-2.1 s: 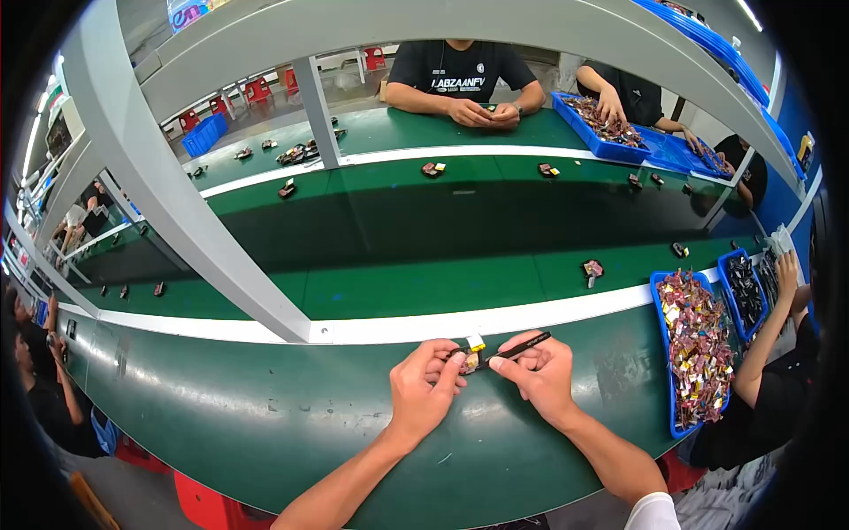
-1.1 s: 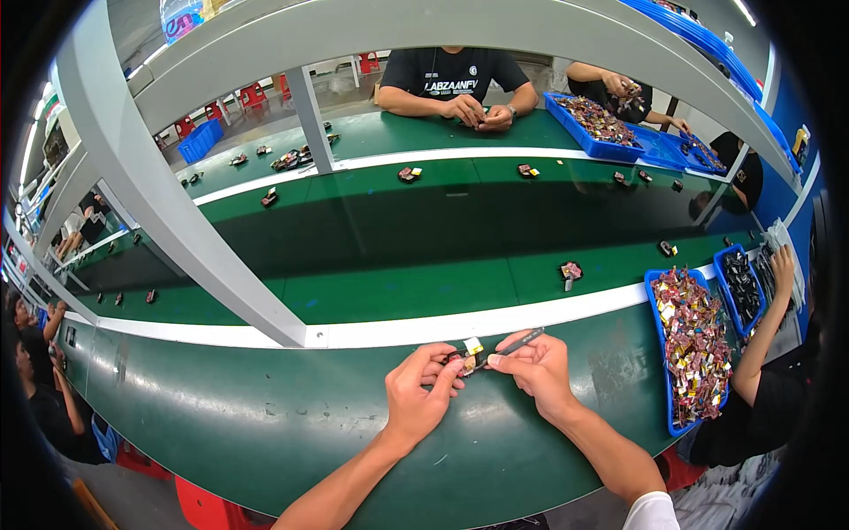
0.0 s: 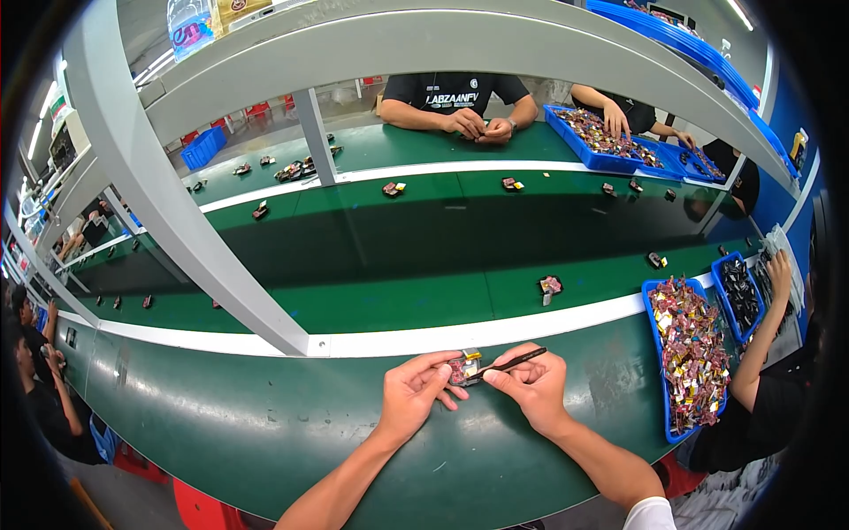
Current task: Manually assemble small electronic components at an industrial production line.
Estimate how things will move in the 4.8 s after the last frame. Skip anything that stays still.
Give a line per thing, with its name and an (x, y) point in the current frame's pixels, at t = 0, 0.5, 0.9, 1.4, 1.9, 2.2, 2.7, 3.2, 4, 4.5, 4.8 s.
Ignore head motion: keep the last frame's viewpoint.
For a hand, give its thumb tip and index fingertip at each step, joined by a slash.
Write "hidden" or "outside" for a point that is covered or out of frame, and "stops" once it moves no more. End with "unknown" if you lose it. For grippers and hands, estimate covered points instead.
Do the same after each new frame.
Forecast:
black tweezers: (507, 364) (507, 365) (507, 368) (507, 369) (507, 379) (512, 386) (513, 398) (500, 376) (490, 366) (488, 364) (507, 352)
small electronic module with battery: (464, 368) (464, 368) (465, 370) (466, 375) (465, 375) (468, 374) (470, 378) (428, 353) (346, 288) stops
small electronic module with battery: (549, 286) (549, 286) (549, 286) (549, 286) (549, 286) (549, 286) (549, 286) (549, 286) (529, 308) (526, 319) (534, 354)
left hand: (449, 368)/(459, 354) (449, 371)/(460, 355) (450, 370)/(460, 355) (454, 372)/(462, 361) (451, 370)/(460, 361) (455, 371)/(463, 362) (466, 380)/(467, 363) (439, 358)/(436, 345) (468, 294)/(477, 281) (441, 294)/(437, 290) (438, 325)/(440, 321)
right hand: (489, 374)/(497, 364) (490, 373)/(498, 364) (489, 376)/(497, 366) (489, 379)/(496, 368) (489, 384)/(496, 378) (488, 389)/(496, 385) (489, 396)/(489, 397) (486, 380)/(493, 373) (477, 374)/(485, 365) (476, 371)/(486, 360) (489, 361)/(498, 353)

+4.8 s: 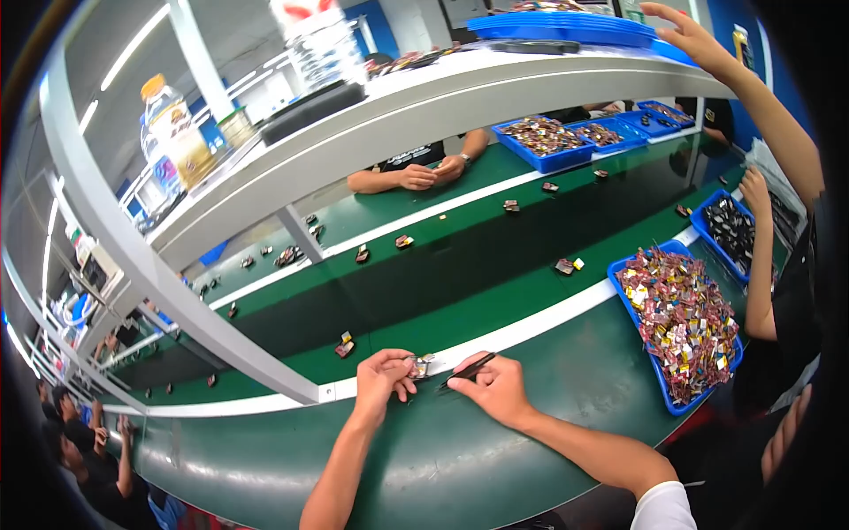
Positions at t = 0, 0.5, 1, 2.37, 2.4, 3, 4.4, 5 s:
black tweezers: (467, 371) (473, 374) (476, 374) (481, 384) (481, 384) (481, 382) (467, 405) (465, 391)
small electronic module with battery: (419, 367) (419, 383) (428, 383) (445, 386) (445, 386) (452, 385) (450, 391) (374, 332)
left hand: (409, 361)/(412, 357) (430, 378)/(430, 375) (437, 380)/(437, 377) (437, 382)/(447, 374) (437, 382)/(448, 374) (441, 383)/(448, 374) (439, 387)/(441, 379) (365, 317)/(356, 311)
right hand: (453, 382)/(458, 373) (464, 382)/(469, 372) (467, 383)/(472, 371) (465, 390)/(469, 383) (465, 390)/(469, 383) (465, 389)/(471, 383) (455, 404)/(452, 401) (456, 393)/(457, 387)

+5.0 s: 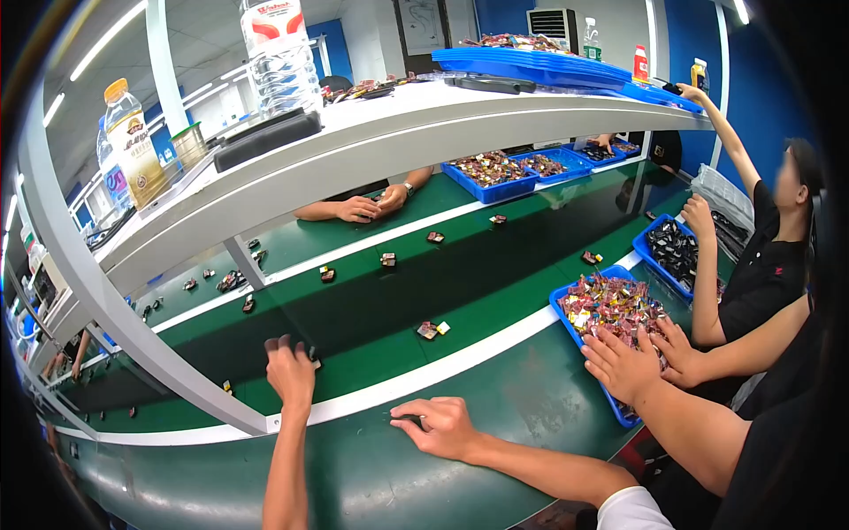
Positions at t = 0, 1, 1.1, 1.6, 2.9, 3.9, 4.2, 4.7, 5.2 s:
black tweezers: (407, 419) (403, 417) (403, 416) (418, 403) (420, 398) (421, 396) (424, 397) (426, 399) (428, 406)
small electronic module with battery: (313, 360) (275, 376) stops
small electronic module with battery: (430, 330) (385, 366) (382, 373) (360, 409) (371, 412) (374, 416) (370, 415) stops
left hand: (303, 345)/(294, 339) (368, 358)/(368, 362) (364, 365)/(365, 368) (372, 403)/(374, 400) (381, 406)/(389, 401) (382, 404)/(390, 400) (385, 404)/(393, 400) stops
right hand: (398, 420)/(399, 414) (392, 422)/(395, 415) (393, 422)/(396, 414) (405, 411)/(409, 402) (409, 409)/(411, 399) (410, 409)/(413, 399) (413, 409)/(415, 398) (413, 410)/(416, 400) (413, 414)/(417, 407)

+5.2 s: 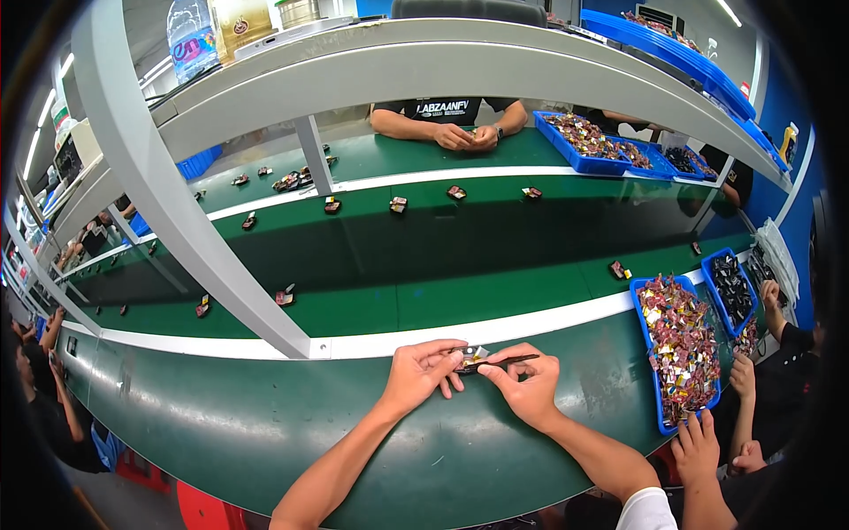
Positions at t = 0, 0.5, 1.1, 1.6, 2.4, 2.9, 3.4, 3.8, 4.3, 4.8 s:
black tweezers: (503, 362) (502, 363) (499, 366) (498, 384) (496, 356) (502, 341) stops
small electronic module with battery: (471, 359) (470, 358) (467, 359) (472, 359) (557, 306) (539, 283) stops
left hand: (459, 355)/(467, 346) (457, 356)/(465, 345) (457, 354)/(465, 345) (462, 361)/(466, 347) (436, 317)/(435, 311) (403, 314)/(397, 294) (415, 321)/(420, 307) (418, 322)/(421, 321) (420, 320)/(414, 330) (420, 323)/(425, 322)
right hand: (485, 366)/(491, 360) (484, 368)/(492, 362) (483, 370)/(490, 362) (479, 377)/(481, 377) (481, 358)/(489, 350) (493, 343)/(496, 338) stops

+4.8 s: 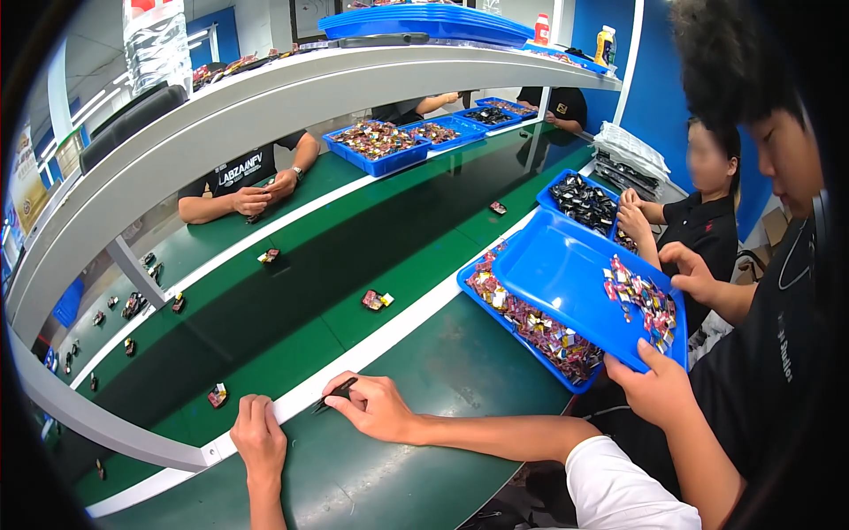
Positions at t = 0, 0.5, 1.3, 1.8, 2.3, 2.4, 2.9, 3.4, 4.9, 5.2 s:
black tweezers: (337, 394) (338, 392) (344, 392) (346, 392) (357, 384) (357, 383) (360, 382) (360, 388) (364, 382) (365, 383)
small electronic module with battery: (375, 301) (375, 301) (375, 301) (352, 322) (289, 409) (288, 417) (291, 417) (293, 418) (302, 417) (304, 417)
left hand: (264, 407)/(266, 405) (268, 405)/(269, 406) (316, 317)/(315, 311) (349, 316)/(339, 317) (294, 395)/(295, 393) (297, 399)/(296, 397) (310, 400)/(309, 395) (314, 398)/(312, 393) (329, 402)/(329, 390) (329, 402)/(330, 390)
right hand: (330, 397)/(329, 389) (331, 397)/(331, 391) (337, 401)/(337, 391) (339, 400)/(339, 392) (349, 390)/(352, 387) (349, 389)/(352, 386) (353, 389)/(354, 380) (352, 399)/(352, 388) (357, 394)/(357, 383) unknown

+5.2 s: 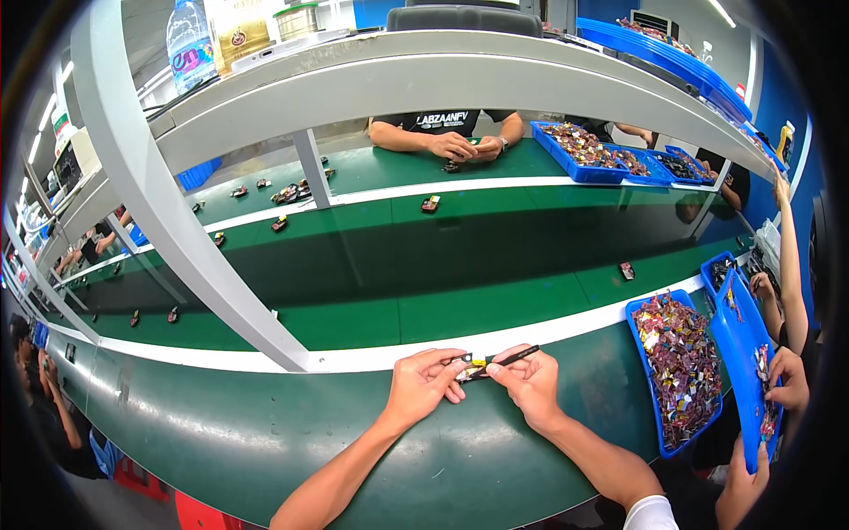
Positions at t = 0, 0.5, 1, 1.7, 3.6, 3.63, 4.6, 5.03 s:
black tweezers: (505, 363) (506, 366) (505, 372) (510, 367) (516, 362) (516, 362) (516, 358) (520, 354)

